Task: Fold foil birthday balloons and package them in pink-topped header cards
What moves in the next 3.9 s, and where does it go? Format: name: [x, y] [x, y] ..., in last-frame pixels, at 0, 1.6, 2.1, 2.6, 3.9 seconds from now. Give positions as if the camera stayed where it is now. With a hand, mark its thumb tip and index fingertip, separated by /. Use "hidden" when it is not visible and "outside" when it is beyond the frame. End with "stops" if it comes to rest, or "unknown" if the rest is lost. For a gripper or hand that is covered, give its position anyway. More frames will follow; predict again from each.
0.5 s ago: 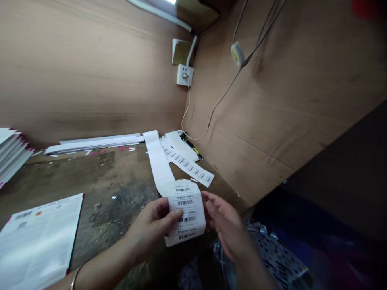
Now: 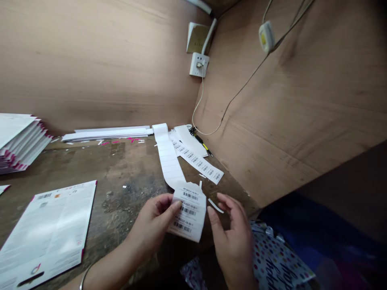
long barcode label strip: [178, 184] hidden hidden [179, 179] [171, 191]
right hand: [208, 210]/[212, 197] outside outside [206, 211]/[216, 196] [181, 232]/[178, 220]

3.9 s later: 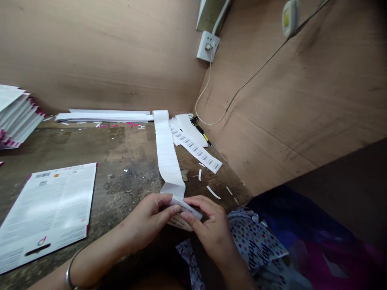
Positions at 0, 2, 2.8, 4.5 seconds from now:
long barcode label strip: [172, 177] [177, 170] [165, 176] [176, 171]
left hand: [185, 208]/[185, 217] [187, 202]/[189, 198] [181, 211]/[178, 222] [191, 204]/[191, 204]
right hand: [184, 213]/[182, 203] [212, 208]/[224, 187] [183, 209]/[177, 202] [212, 208]/[221, 187]

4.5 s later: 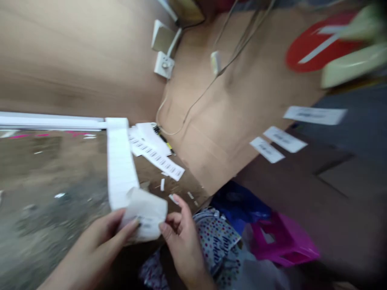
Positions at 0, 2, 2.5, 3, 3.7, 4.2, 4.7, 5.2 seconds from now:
long barcode label strip: [128, 187] hidden [124, 191] [119, 189] [123, 190] [125, 187] [126, 183] [126, 183]
barcode sticker: hidden hidden hidden hidden [178, 198] [235, 167] [240, 175] [240, 175]
right hand: [166, 219]/[176, 195] [216, 195]/[216, 181] [157, 215]/[163, 203] [139, 231]/[135, 220] [185, 198]/[179, 196] [238, 175]/[233, 171] [187, 220]/[189, 203] [182, 201]/[175, 196]

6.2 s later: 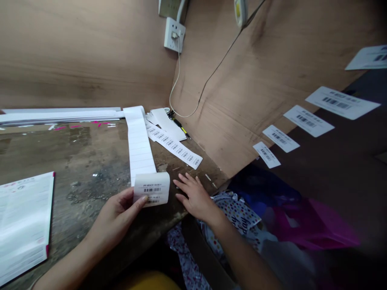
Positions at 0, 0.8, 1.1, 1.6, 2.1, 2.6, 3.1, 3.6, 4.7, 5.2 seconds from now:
barcode sticker: hidden hidden hidden hidden [195, 176] [221, 174] [222, 180] stops
barcode sticker: hidden hidden hidden hidden hidden hidden hidden hidden [221, 176] [217, 185]
left hand: [150, 197]/[153, 189] [157, 197]/[162, 192] [153, 199]/[159, 197] [155, 202]/[159, 208] [156, 204]/[158, 210] [156, 202]/[158, 203] [160, 195]/[163, 192] [156, 199]/[159, 199] [154, 195]/[157, 200] [154, 197]/[156, 199]
right hand: [183, 192]/[177, 180] [175, 188]/[180, 171] [170, 183]/[169, 177] [157, 200]/[153, 195] [205, 175]/[199, 174] [223, 179]/[219, 178] [176, 195]/[185, 174] [159, 203]/[155, 188] [227, 183]/[224, 178] [218, 187]/[218, 177]

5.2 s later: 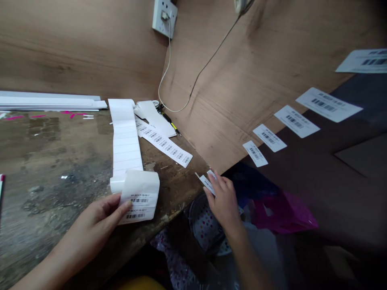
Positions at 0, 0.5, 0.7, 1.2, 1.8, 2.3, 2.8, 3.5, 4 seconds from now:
long barcode label strip: [129, 163] [119, 168] [118, 168] [123, 170] [125, 166] [121, 168] stops
barcode sticker: hidden hidden hidden [175, 184] [194, 188] [193, 195] stops
barcode sticker: hidden hidden hidden hidden hidden hidden hidden [183, 197] [191, 212]
left hand: [137, 201]/[141, 203] [138, 209]/[145, 203] [138, 207]/[144, 206] [138, 209]/[145, 211] [135, 206]/[139, 203] [139, 211]/[146, 205] [136, 210]/[139, 217] [135, 199]/[137, 199] [141, 208]/[145, 205]
right hand: [207, 186]/[208, 176] [157, 191]/[161, 179] [143, 207]/[138, 191] [187, 180]/[182, 179] [196, 197]/[193, 188] [158, 189]/[166, 177] [141, 203]/[134, 200] [187, 207]/[182, 202] [156, 186]/[165, 173]

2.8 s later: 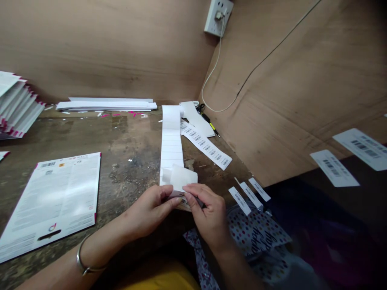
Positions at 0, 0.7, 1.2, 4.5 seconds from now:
long barcode label strip: [173, 160] [177, 159] [175, 160] [142, 121]
barcode sticker: hidden [225, 199] [241, 217] hidden
pink-edged header card: [56, 201] [56, 201] [56, 201] [8, 202]
left hand: [184, 199]/[185, 206] [184, 189]/[182, 190] [189, 199]/[191, 197] unknown
right hand: [188, 194]/[182, 190] [227, 212]/[221, 204] [201, 182]/[208, 171] [90, 190]/[90, 186]

